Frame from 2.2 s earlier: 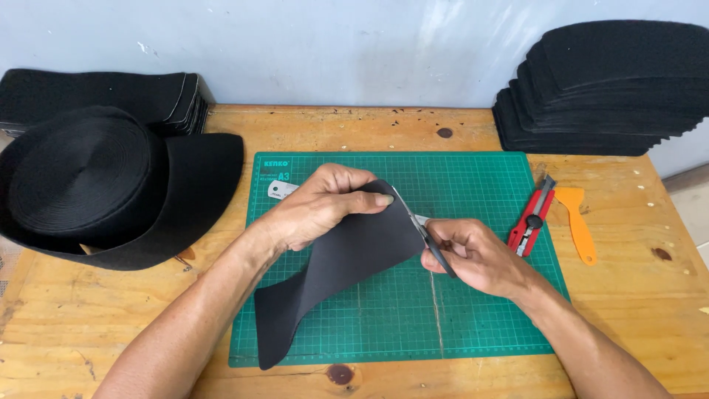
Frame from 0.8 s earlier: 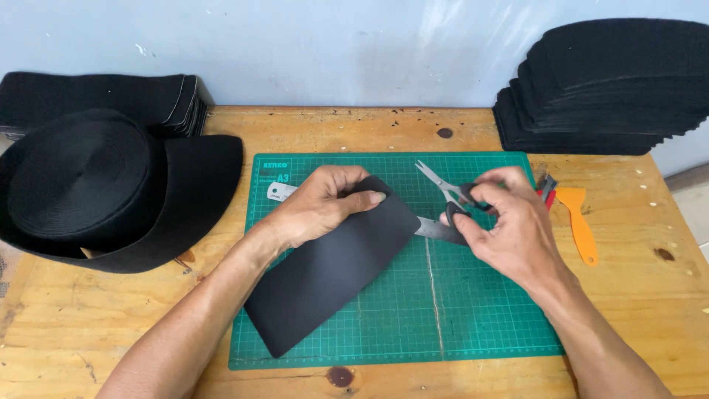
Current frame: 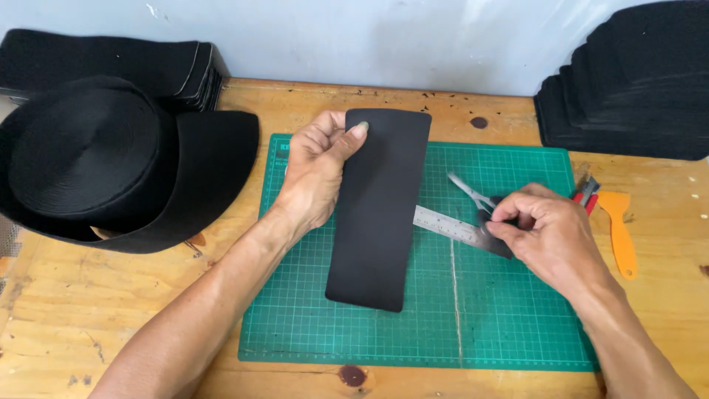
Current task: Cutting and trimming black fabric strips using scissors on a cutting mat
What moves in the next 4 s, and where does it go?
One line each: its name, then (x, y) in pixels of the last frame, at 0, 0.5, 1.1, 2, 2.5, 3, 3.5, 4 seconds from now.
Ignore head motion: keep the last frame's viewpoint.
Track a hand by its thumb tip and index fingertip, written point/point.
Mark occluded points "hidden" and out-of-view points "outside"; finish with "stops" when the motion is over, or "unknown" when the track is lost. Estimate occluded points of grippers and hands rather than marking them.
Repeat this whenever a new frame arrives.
short black fabric piece: (379, 211) (413, 233) (496, 152) (505, 177) (475, 186) (504, 165) outside outside
black-handled scissors: (482, 202) (493, 203) (510, 206) stops
left hand: (363, 127)/(336, 143) (420, 178)/(431, 172) (382, 178)/(382, 160) (371, 179)/(412, 172) (411, 171)/(410, 155) (418, 161)/(429, 154) (637, 71)/(637, 63) outside/(672, 7)
right hand: (489, 227)/(495, 227) (461, 228)/(480, 180) (567, 167)/(579, 164) (703, 143)/(592, 135) (558, 202)/(565, 178) (557, 194)/(593, 150) outside outside

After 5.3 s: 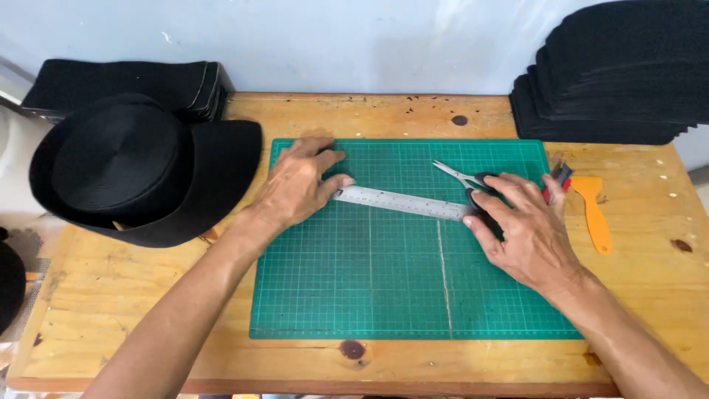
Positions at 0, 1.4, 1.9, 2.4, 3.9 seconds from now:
roll of black fabric strip: (133, 172) (147, 189) (161, 205) (143, 213) (205, 257)
left hand: (345, 179)/(344, 157) (287, 304)/(324, 276) (295, 274)/(251, 232) (259, 304)/(245, 270) (324, 283)/(325, 244)
right hand: (469, 219)/(473, 197) (427, 282)/(420, 234) (442, 283)/(435, 274) (518, 289)/(513, 275) (524, 276)/(521, 249)

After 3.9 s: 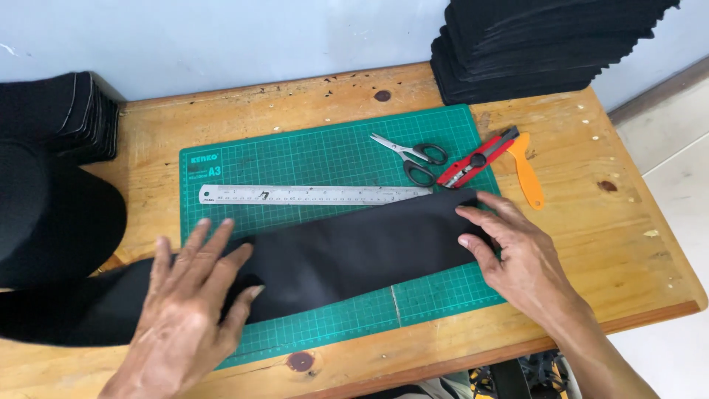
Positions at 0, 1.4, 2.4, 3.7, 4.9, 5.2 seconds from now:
roll of black fabric strip: (122, 288) (262, 272) (275, 265) (284, 260) (292, 254) (290, 253)
left hand: (254, 292)/(247, 250) (407, 284)/(426, 232) (434, 262)/(459, 224) (453, 265)/(472, 215) stops
right hand: (465, 237)/(459, 210) (487, 239)/(481, 220) (481, 244)/(473, 212) (492, 245)/(473, 210) (493, 245)/(478, 208) (497, 240)/(491, 201)

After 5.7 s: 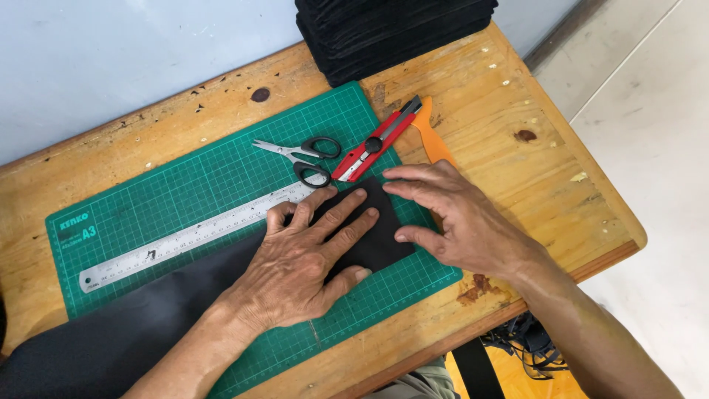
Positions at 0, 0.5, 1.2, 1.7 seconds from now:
roll of black fabric strip: (166, 314) (165, 315) (156, 317) (125, 341)
left hand: (365, 273)/(373, 211) (366, 272)/(372, 210) (364, 274)/(371, 212) (330, 295)/(334, 230)
right hand: (394, 237)/(382, 190) (397, 244)/(377, 203) (393, 247)/(365, 196) (387, 254)/(364, 200)

